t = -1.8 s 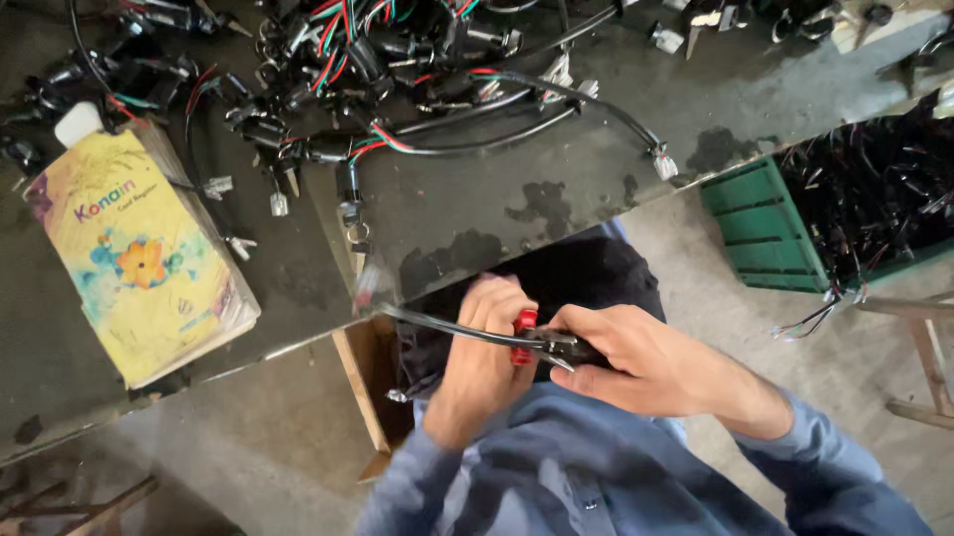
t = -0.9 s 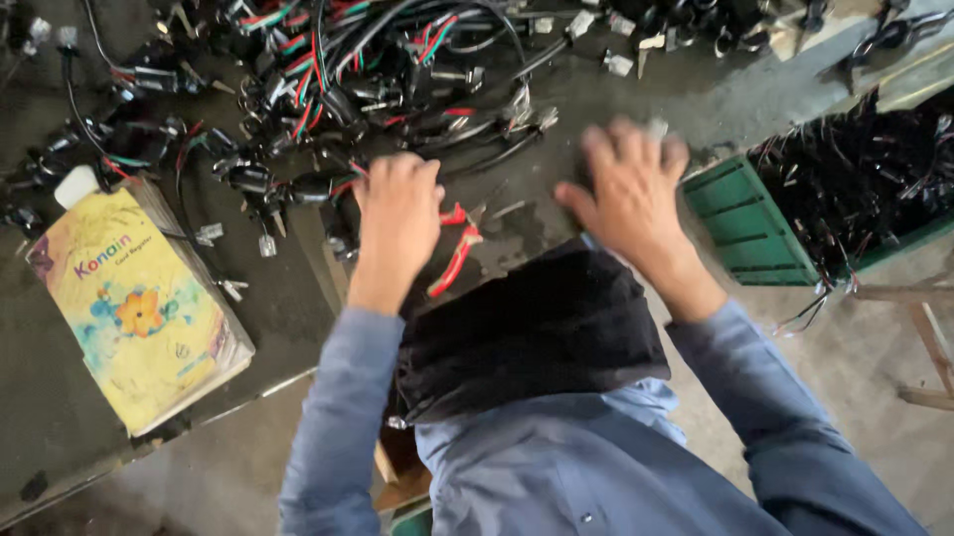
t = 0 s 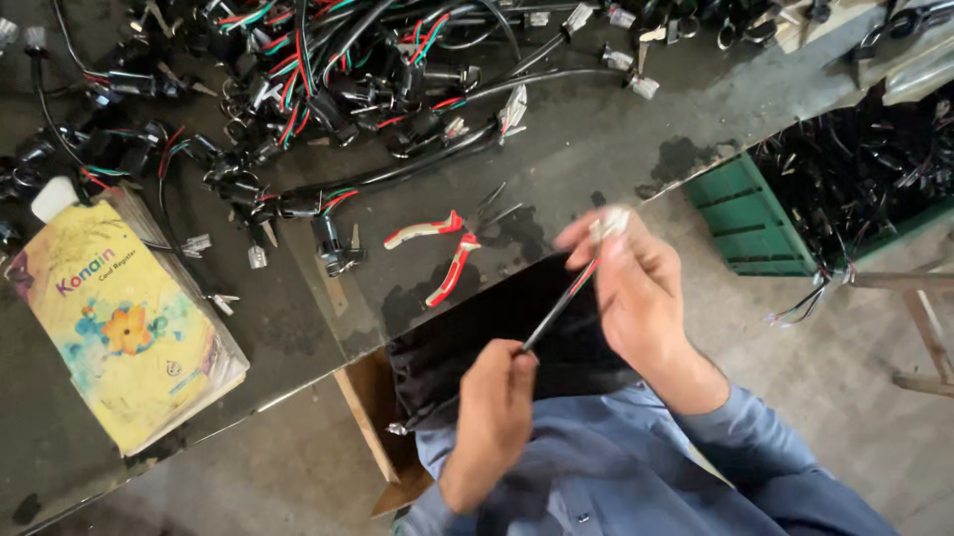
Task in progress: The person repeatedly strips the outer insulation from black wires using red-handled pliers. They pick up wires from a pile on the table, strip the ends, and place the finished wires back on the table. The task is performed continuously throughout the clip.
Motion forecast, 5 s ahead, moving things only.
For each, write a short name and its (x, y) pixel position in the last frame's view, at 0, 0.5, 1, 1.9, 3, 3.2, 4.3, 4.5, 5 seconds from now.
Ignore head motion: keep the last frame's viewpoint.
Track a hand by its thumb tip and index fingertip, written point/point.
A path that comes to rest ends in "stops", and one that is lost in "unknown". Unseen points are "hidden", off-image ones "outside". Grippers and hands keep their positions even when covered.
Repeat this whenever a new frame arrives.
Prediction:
red-handled pliers: (459, 238) (459, 238) (459, 238) (459, 238) (459, 238) (461, 221) (511, 361) stops
black wire with key switch: (549, 319) (398, 352) (415, 315) (432, 321) (486, 282) (496, 242) (470, 284) (463, 282) (455, 290)
left hand: (518, 353)/(521, 356) (400, 368)/(438, 361) (493, 359)/(461, 329) (484, 359)/(459, 324) (508, 332)/(481, 291) (480, 240)/(429, 192) (514, 367)/(497, 352) (519, 366)/(502, 356) (529, 357)/(514, 342)
right hand: (576, 270)/(553, 283) (502, 384)/(497, 356) (507, 371)/(500, 337) (493, 381)/(490, 351) (545, 361)/(529, 332) (533, 329)/(538, 291) (535, 346)/(528, 320) (535, 341)/(526, 313) (523, 350)/(533, 324)

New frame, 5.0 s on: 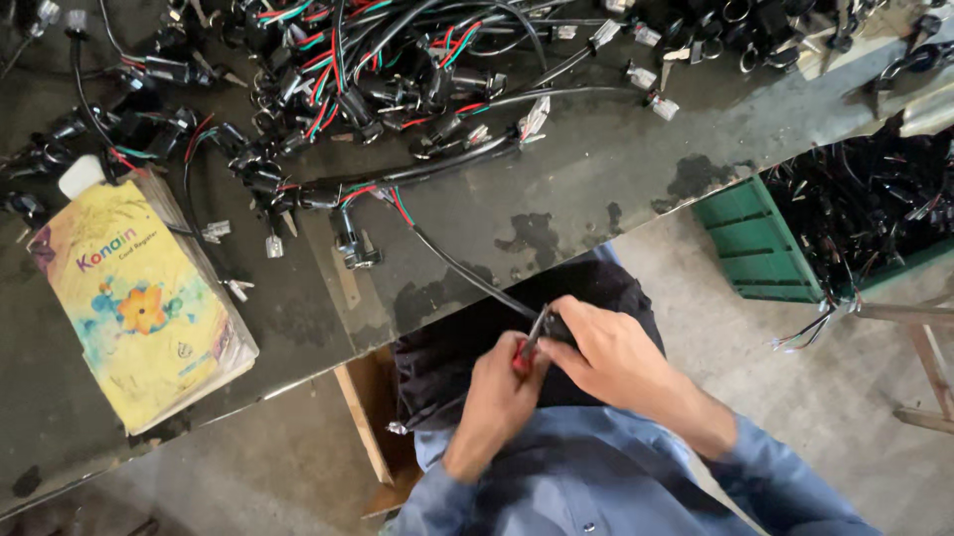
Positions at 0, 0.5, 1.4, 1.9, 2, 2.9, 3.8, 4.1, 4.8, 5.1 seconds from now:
red-handled pliers: (525, 350) (517, 351) (467, 202) stops
black wire with key switch: hidden hidden (364, 165) (219, 124) (313, 179) (557, 314) (437, 294) (439, 299) (452, 311) (534, 227)
left hand: (544, 354)/(530, 338) (535, 358)/(520, 341) (379, 144)/(375, 125) (309, 201)/(321, 181) (395, 292)/(408, 300) (535, 343)/(541, 358) (492, 333)/(474, 306) (492, 338)/(472, 312) (517, 343)/(519, 329) (493, 271)/(470, 238)
right hand: (541, 346)/(553, 320) (541, 353)/(552, 329) (538, 352)/(544, 334) (530, 337)/(533, 321) (546, 302)/(538, 282) (604, 247)/(567, 282) (507, 353)/(501, 317) (510, 354)/(498, 316) (526, 349)/(529, 344) (557, 312)/(554, 284)

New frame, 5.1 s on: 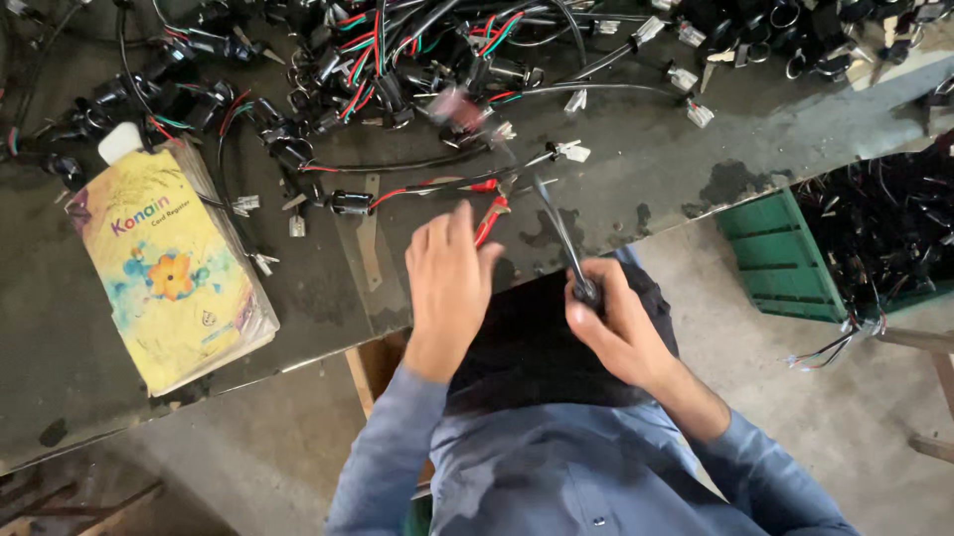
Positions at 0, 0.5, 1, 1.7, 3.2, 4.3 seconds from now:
red-handled pliers: (492, 199) (495, 323) (531, 326) (532, 320) (472, 241) (472, 241)
black wire with key switch: (558, 226) (506, 237) (500, 261) (496, 251) hidden hidden
black wire with key switch: (450, 185) (450, 185) (450, 185) (450, 185) (537, 302) (419, 277)
left hand: (513, 267)/(493, 232) (513, 346)/(500, 322) (548, 345)/(537, 326) (545, 339)/(526, 325) (522, 331)/(532, 324) (495, 316)/(474, 281)
right hand: (575, 312)/(573, 284) (568, 330)/(560, 296) (563, 331)/(546, 289) (556, 314)/(562, 279) (566, 267)/(542, 275) (519, 332)/(520, 293)

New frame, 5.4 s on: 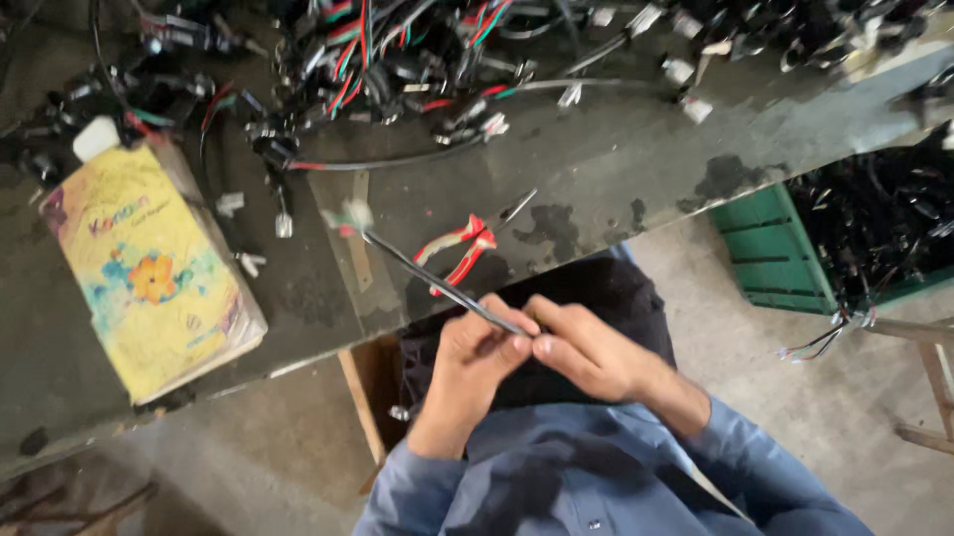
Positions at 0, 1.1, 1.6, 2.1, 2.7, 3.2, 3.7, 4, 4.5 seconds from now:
red-handled pliers: (474, 238) (511, 337) (512, 340) (519, 327) (469, 201) stops
black wire with key switch: (455, 295) (481, 262) (482, 262) (485, 254) hidden hidden hidden hidden hidden
black wire with key switch: (370, 164) (370, 164) (370, 164) (370, 164) (373, 147) (556, 310) outside hidden hidden
black wire with key switch: (367, 37) (367, 37) (367, 37) (367, 37) (367, 37) (367, 37) (367, 37) (367, 37) (468, 254)
left hand: (532, 332)/(532, 319) (515, 350)/(502, 332) (524, 352)/(510, 337) (530, 332)/(509, 318) (380, 153)/(371, 127) (533, 341)/(535, 327) outside (405, 50)/(349, 17) (463, 280)/(438, 240)
right hand: (540, 341)/(534, 334) (535, 321)/(527, 288) (540, 318)/(539, 279) (542, 322)/(554, 299) (598, 244)/(632, 199) (630, 244)/(603, 261) (579, 299)/(549, 264) (539, 327)/(519, 304) (505, 349)/(483, 321)

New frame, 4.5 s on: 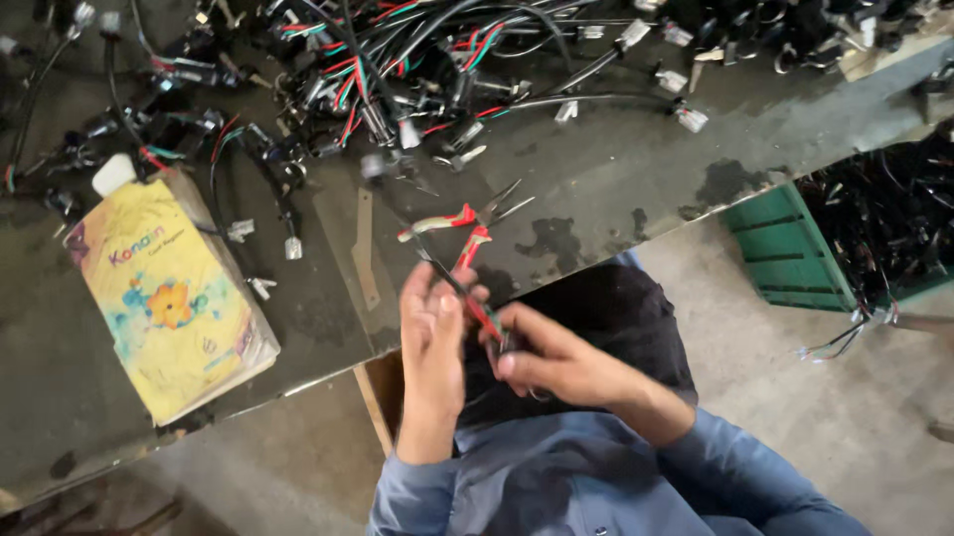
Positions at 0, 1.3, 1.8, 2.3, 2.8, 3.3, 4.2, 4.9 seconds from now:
red-handled pliers: (471, 228) (471, 228) (471, 228) (471, 228) (471, 228) (475, 237) (519, 352) (515, 358)
black wire with key switch: (455, 286) (434, 308) (420, 327) (436, 307) (437, 310) (518, 254) (463, 284) (437, 338)
left hand: (461, 305)/(437, 267) (449, 326)/(475, 302) (499, 347)/(480, 321) (518, 358)/(491, 317) (518, 363)/(524, 341) (485, 251)/(463, 220) (528, 362)/(514, 351) (536, 346)/(520, 323)
right hand: (508, 370)/(486, 343) (531, 349)/(521, 327) (520, 363)/(517, 329) (519, 357)/(521, 326) (532, 363)/(528, 359) (561, 319)/(559, 288) (540, 346)/(531, 317) (558, 391)/(555, 364)

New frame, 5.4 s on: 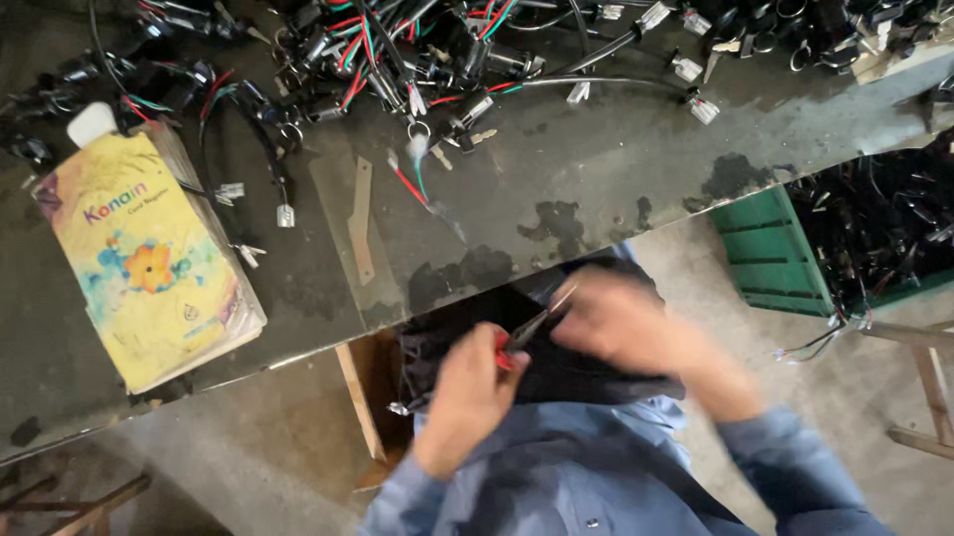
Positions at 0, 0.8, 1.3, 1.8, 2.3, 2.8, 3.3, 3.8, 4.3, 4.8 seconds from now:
red-handled pliers: (511, 342) (451, 174) (451, 174) (451, 174) (451, 174) (451, 174) (451, 174) (451, 174) (451, 174) (475, 209)
black wire with key switch: (575, 80) (555, 292) (566, 313) (396, 312) (431, 290) (461, 279) (464, 284) (450, 318) (464, 318) (535, 249)
left hand: (524, 351)/(501, 340) (513, 291)/(524, 270) (555, 347)/(540, 321) (386, 322)/(433, 330) (503, 320)/(488, 290) (511, 328)/(491, 293) (514, 329)/(492, 291) (535, 336)/(537, 320) (540, 360)/(543, 349) (496, 227)/(457, 181)
right hand: (564, 331)/(563, 300) (532, 375)/(514, 368) (609, 240)/(570, 262) (519, 345)/(520, 327) (521, 335)/(523, 302) (525, 333)/(525, 299) (520, 349)/(522, 330) (534, 349)/(544, 326) (539, 358)/(545, 363) (559, 315)/(560, 285)

